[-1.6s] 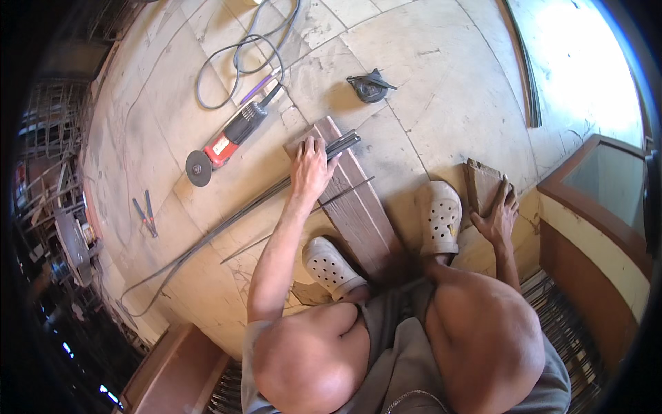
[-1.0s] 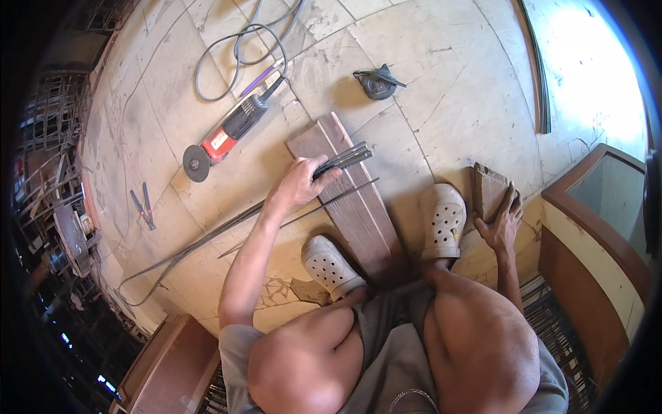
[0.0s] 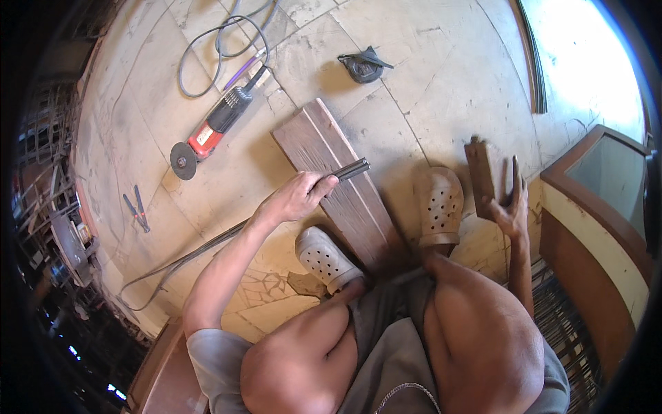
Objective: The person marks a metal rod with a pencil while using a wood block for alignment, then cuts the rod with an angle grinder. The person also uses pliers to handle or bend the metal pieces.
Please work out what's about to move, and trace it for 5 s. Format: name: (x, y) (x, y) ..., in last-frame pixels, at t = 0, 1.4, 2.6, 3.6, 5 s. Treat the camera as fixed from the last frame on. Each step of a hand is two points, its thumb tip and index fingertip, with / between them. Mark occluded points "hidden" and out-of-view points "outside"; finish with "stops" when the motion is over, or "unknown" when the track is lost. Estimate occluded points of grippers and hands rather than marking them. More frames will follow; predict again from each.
short rough wood block: (481, 178) (402, 134) (379, 151) (391, 150) (382, 154)
left hand: (336, 177)/(320, 194) (323, 189)/(311, 200) (332, 184)/(327, 184) stops
right hand: (488, 198)/(516, 158) (421, 171)/(419, 117) (405, 168)/(399, 133) (408, 169)/(401, 137) (400, 175)/(397, 132)

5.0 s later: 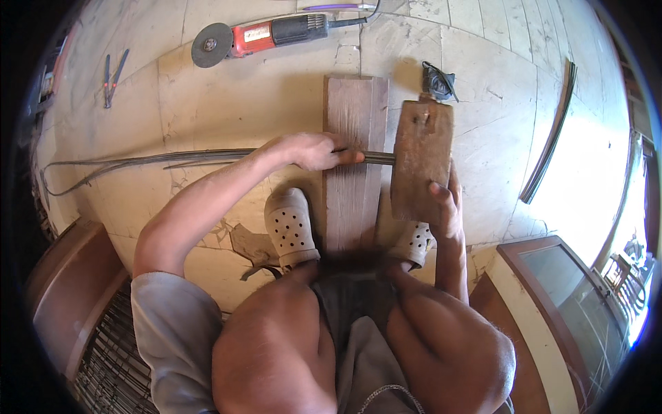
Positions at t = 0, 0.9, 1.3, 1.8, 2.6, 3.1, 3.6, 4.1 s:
bundle of long metal rods: (202, 155) (182, 145) (163, 158) (123, 181) (194, 116) (207, 134) (202, 126) (205, 131)
short rough wood block: (423, 159) (476, 156) (484, 165) stops
long wooden plank: (354, 168) (354, 168) (354, 168) (354, 168) (369, 157) (402, 163) (434, 172) (436, 164)
left hand: (362, 159)/(339, 155) (364, 153)/(333, 154) (359, 147)/(333, 150) (379, 147)/(351, 146) (389, 120)/(352, 127) (382, 121)/(350, 128) (382, 126)/(357, 130) (383, 130)/(358, 134)
right hand: (437, 186)/(437, 149) (460, 177)/(499, 155) (388, 178)/(399, 140) (410, 187)/(422, 187) (337, 214)/(334, 195) (369, 209)/(369, 190) (402, 208)/(405, 196) (424, 210)/(421, 196)

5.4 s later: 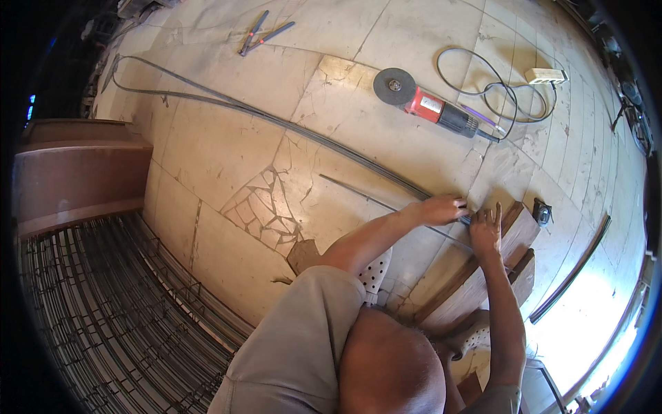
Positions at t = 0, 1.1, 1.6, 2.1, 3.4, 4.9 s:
bundle of long metal rods: (316, 137) (411, 161) (411, 161) (411, 161) (422, 169) (329, 131)
single thin metal rod: (403, 214) (413, 229) (383, 194) (383, 186) hidden hidden
left hand: (457, 220)/(464, 213) (411, 230)/(417, 224) (368, 184)/(371, 179) (363, 174)/(366, 171) (362, 169)/(368, 166) (366, 170)/(369, 164)
right hand: (475, 224)/(477, 213) (451, 258)/(453, 246) (435, 231)/(433, 217) (433, 223)/(435, 207) (431, 218)/(434, 204) (442, 218)/(442, 208)

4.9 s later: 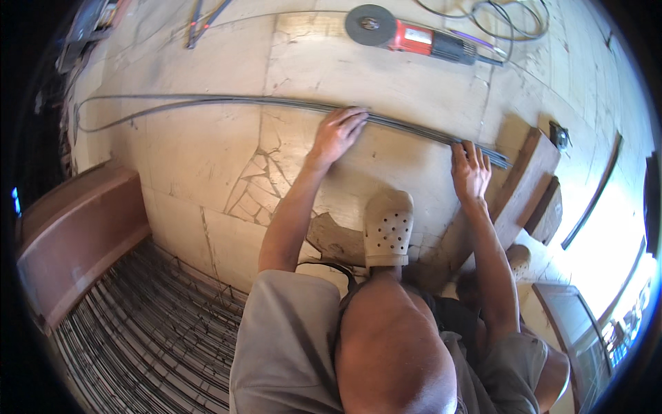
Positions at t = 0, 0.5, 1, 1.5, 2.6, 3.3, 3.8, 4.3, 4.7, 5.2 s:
bundle of long metal rods: (305, 105) (354, 106) (356, 109) (339, 108) (338, 107) (325, 105) (312, 104) (317, 105) (315, 105) (312, 105)

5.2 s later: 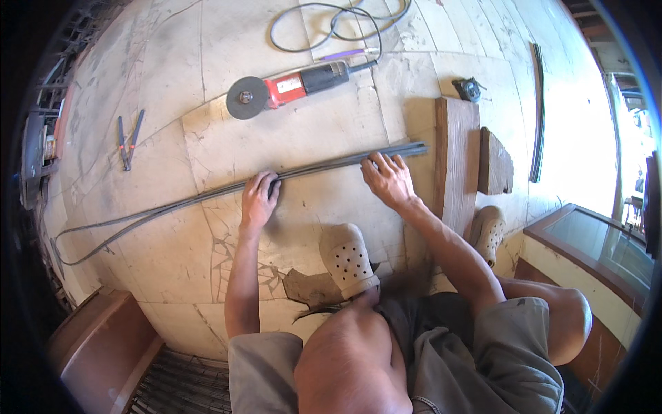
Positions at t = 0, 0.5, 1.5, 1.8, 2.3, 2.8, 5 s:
bundle of long metal rods: (233, 187) (213, 192) (213, 192) (213, 192) (213, 192) (200, 198) (209, 202)
purple pencil: (344, 54) (346, 57) (552, 108) (578, 156) (454, 177) (313, 173) (320, 171)
left hand: (278, 183)/(274, 177) (353, 197)/(347, 181) (352, 242)/(350, 232) (322, 271)/(320, 260) (216, 221)/(213, 217) (263, 191)/(260, 177) (264, 193)/(267, 180)
right hand: (368, 170)/(367, 163) (359, 49)/(355, 45) (564, 94)/(557, 82) (589, 145)/(565, 135) (430, 186)/(434, 178) (313, 186)/(307, 177) (325, 177)/(318, 167)

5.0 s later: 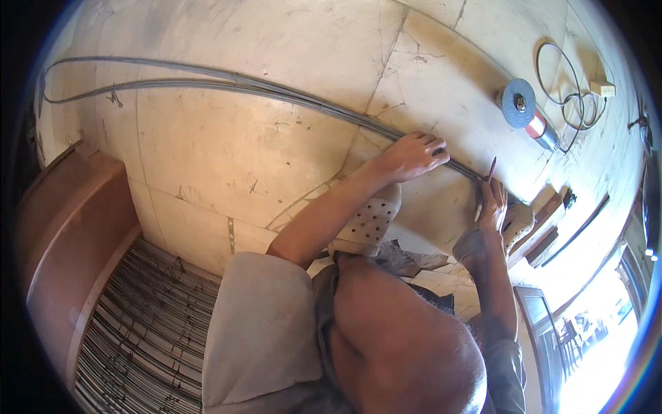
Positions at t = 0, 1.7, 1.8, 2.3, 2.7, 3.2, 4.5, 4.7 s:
bundle of long metal rods: (336, 111) (340, 114) (342, 116) (342, 116) (355, 119) (362, 109) (369, 115) (368, 115)
purple pencil: (486, 186) (486, 189) (488, 188) (477, 144) (411, 109) (387, 162) (380, 162) (380, 162)
left hand: (433, 164)/(444, 156) (421, 155)/(424, 147) (422, 154)/(426, 146) (422, 155)/(425, 148) (426, 157)/(429, 151) (420, 149)/(422, 150) (433, 159)/(434, 144) (432, 158)/(433, 144)
right hand: (485, 193)/(483, 179) (485, 193)/(483, 183) (484, 193)/(484, 182) (470, 132)/(464, 119) (416, 88)/(389, 100) (366, 144)/(382, 139) stops

